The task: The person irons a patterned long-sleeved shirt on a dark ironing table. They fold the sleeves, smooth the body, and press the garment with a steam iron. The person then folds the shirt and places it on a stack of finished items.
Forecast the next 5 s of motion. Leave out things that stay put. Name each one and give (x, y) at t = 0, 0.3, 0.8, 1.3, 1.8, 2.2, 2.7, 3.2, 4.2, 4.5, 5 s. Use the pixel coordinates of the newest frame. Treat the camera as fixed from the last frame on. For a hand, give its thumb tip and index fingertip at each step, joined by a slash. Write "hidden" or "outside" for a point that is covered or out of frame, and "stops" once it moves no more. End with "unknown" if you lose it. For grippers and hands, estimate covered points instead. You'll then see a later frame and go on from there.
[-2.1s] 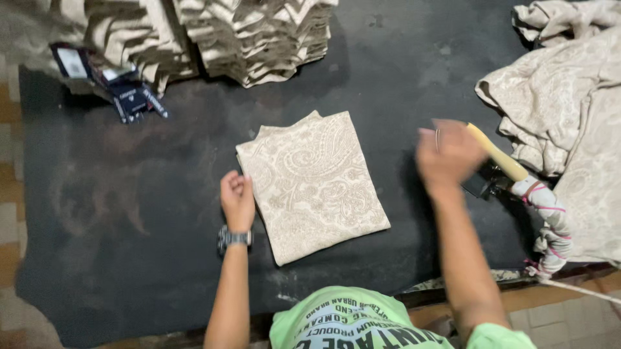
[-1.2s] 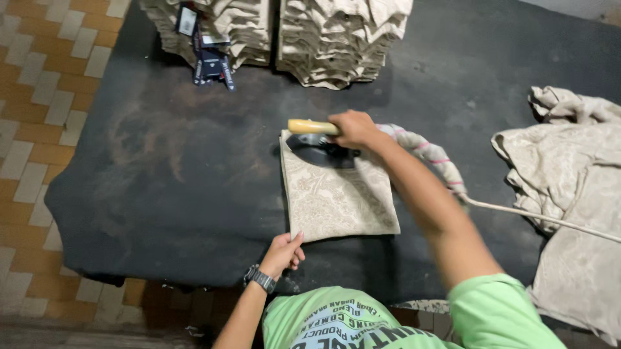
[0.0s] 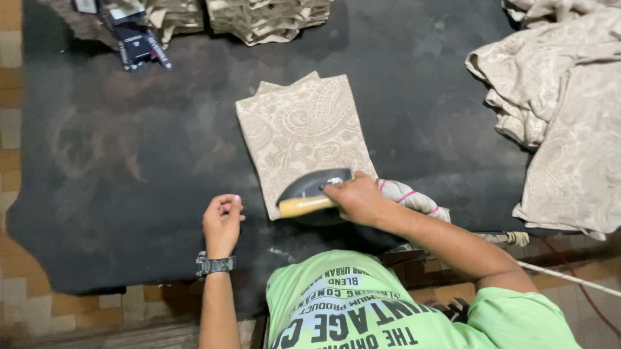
steam iron with wooden handle: (315, 196) (368, 127) (415, 102) stops
folded beige paisley shirt with brown zipper: (305, 143) (305, 143) (309, 148) (306, 83) (293, 139) (290, 141) (294, 142) (293, 145) (299, 142) (295, 143) (290, 137)
left hand: (241, 199)/(240, 200) (244, 183)/(235, 180) (254, 121)/(240, 129) (233, 142)/(222, 128) (244, 198)/(244, 191) (257, 169)/(245, 178) (248, 162)/(259, 164) (254, 178)/(261, 192) (225, 86)/(230, 96) (240, 128)/(234, 135) (251, 165)/(244, 169)
right hand: (342, 203)/(332, 191) (378, 148)/(379, 116) (343, 99)/(358, 87) (380, 101)/(387, 82) (364, 178)/(361, 173) (338, 145)/(350, 142) (342, 129)/(335, 131) (342, 159)/(348, 162) (326, 65)/(322, 78) (336, 115)/(341, 111) (340, 135)/(341, 138)

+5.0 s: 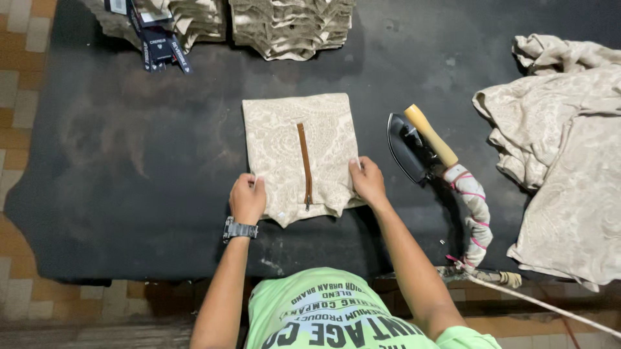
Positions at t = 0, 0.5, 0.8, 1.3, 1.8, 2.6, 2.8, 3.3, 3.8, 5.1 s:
steam iron with wooden handle: (419, 144) (419, 144) (419, 144) (356, 118) (325, 146) (271, 101) (270, 122) (364, 197) (453, 182) (453, 182)
left hand: (261, 178)/(253, 180) (264, 194)/(251, 193) (263, 199)/(245, 200) (264, 203)/(249, 201) (262, 206)/(251, 201) (260, 211)/(247, 204) (263, 213)/(248, 206) (250, 202)/(239, 194) (272, 222)/(274, 216) (180, 268)/(177, 268)
right hand: (352, 162)/(352, 164) (345, 188)/(362, 170) (389, 162)/(405, 143) (368, 123)/(375, 105) (343, 151)/(323, 119) (289, 99)/(254, 68) (293, 124)/(256, 100) (380, 219)/(368, 182) (391, 177)/(404, 165) (346, 188)/(356, 177)

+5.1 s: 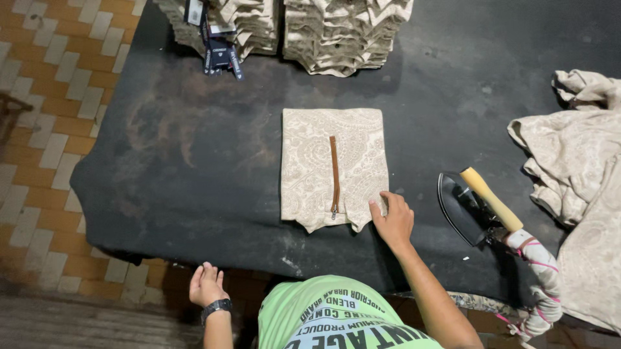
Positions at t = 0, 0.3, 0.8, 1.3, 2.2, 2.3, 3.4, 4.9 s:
folded beige paisley shirt with brown zipper: (334, 168) (334, 168) (334, 173) (371, 81) outside stops
beige paisley long-sleeved shirt: (597, 238) (597, 238) (597, 238) (597, 238) (597, 238) (597, 238) outside (338, 140)
left hand: (207, 264)/(205, 264) (206, 256)/(201, 251) (302, 175)/(291, 178) (324, 27)/(323, 24) outside (303, 63)/(288, 44) (376, 208)/(369, 195) (266, 112)/(249, 93)
right hand: (372, 203)/(383, 194) (373, 198)/(391, 186) (373, 183)/(379, 177) (439, 65)/(434, 53) (398, 30)/(413, 17) (393, 94)/(397, 83) outside (431, 148)/(457, 139)

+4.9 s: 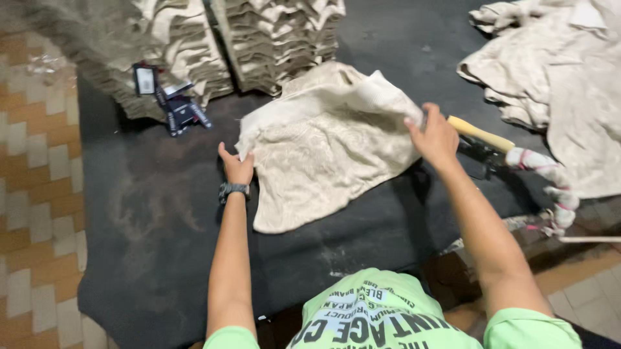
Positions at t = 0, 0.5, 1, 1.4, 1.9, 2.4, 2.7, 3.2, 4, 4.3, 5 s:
beige paisley long-sleeved shirt: (325, 150) (350, 146) (348, 190) (344, 183) (345, 197) (338, 192) (342, 189) (340, 175) stops
left hand: (250, 153)/(226, 142) (325, 178)/(320, 171) (291, 259)/(271, 264) (253, 283)/(251, 287) (260, 229)/(245, 228) (245, 148)/(241, 153) (259, 141)/(252, 136) (284, 107)/(281, 107) (296, 129)/(285, 128) (345, 169)/(343, 169) (293, 172)/(283, 177)
right hand: (409, 124)/(425, 109) (429, 209)/(427, 206) (438, 219)/(433, 213) (464, 213)/(461, 217) (424, 214)/(430, 205) (359, 146)/(355, 128) (365, 94)/(366, 91) (334, 85)/(336, 83) (367, 99)/(365, 84) (391, 116)/(388, 113) (402, 110)/(394, 108)

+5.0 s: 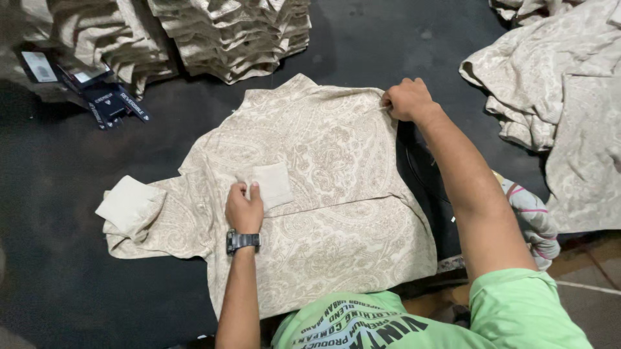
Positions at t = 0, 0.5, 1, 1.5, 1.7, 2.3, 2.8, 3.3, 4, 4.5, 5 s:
beige paisley long-sleeved shirt: (310, 194) (313, 194) (314, 203) (311, 216) (313, 216) (304, 232) (314, 209) (310, 207) (314, 207) (310, 201) (312, 207)
left hand: (253, 183)/(243, 186) (242, 177)/(227, 168) (245, 186)/(241, 177) (188, 209)/(152, 197) (169, 229)/(126, 222) (169, 200)/(175, 179) (195, 184)/(203, 174) (191, 170)/(187, 159) (196, 161)/(190, 156) (263, 231)/(251, 188) (263, 253)/(269, 187)
right hand: (395, 112)/(386, 106) (371, 144)/(369, 136) (405, 196)/(395, 185) (270, 182)/(279, 174) (303, 176)/(311, 166) (277, 180)/(278, 155) (365, 192)/(386, 181) (339, 201)/(365, 192) (404, 151)/(403, 152) (406, 148)/(407, 153) (408, 147)/(412, 155)

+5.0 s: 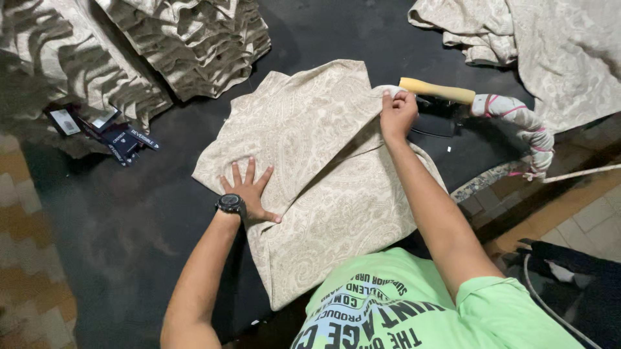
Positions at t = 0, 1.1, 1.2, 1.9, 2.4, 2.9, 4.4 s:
steam iron with wooden handle: (435, 106) (435, 106) (435, 106) (435, 106) (435, 106) (423, 102) (298, 73)
beige paisley long-sleeved shirt: (315, 174) (320, 164) (319, 166) (321, 160) (323, 163) (321, 168) (321, 168)
left hand: (282, 223)/(272, 166) (302, 122)/(301, 116) (296, 132)/(288, 125) (313, 131)/(306, 136) (332, 98)/(327, 103) (267, 125)/(262, 119) (239, 105)/(231, 109)
right hand: (385, 94)/(392, 100) (339, 137)/(342, 137) (344, 143)/(343, 141) (349, 150)/(350, 148) (354, 145)/(347, 142) (439, 92)/(442, 78) (302, 65)/(307, 55)

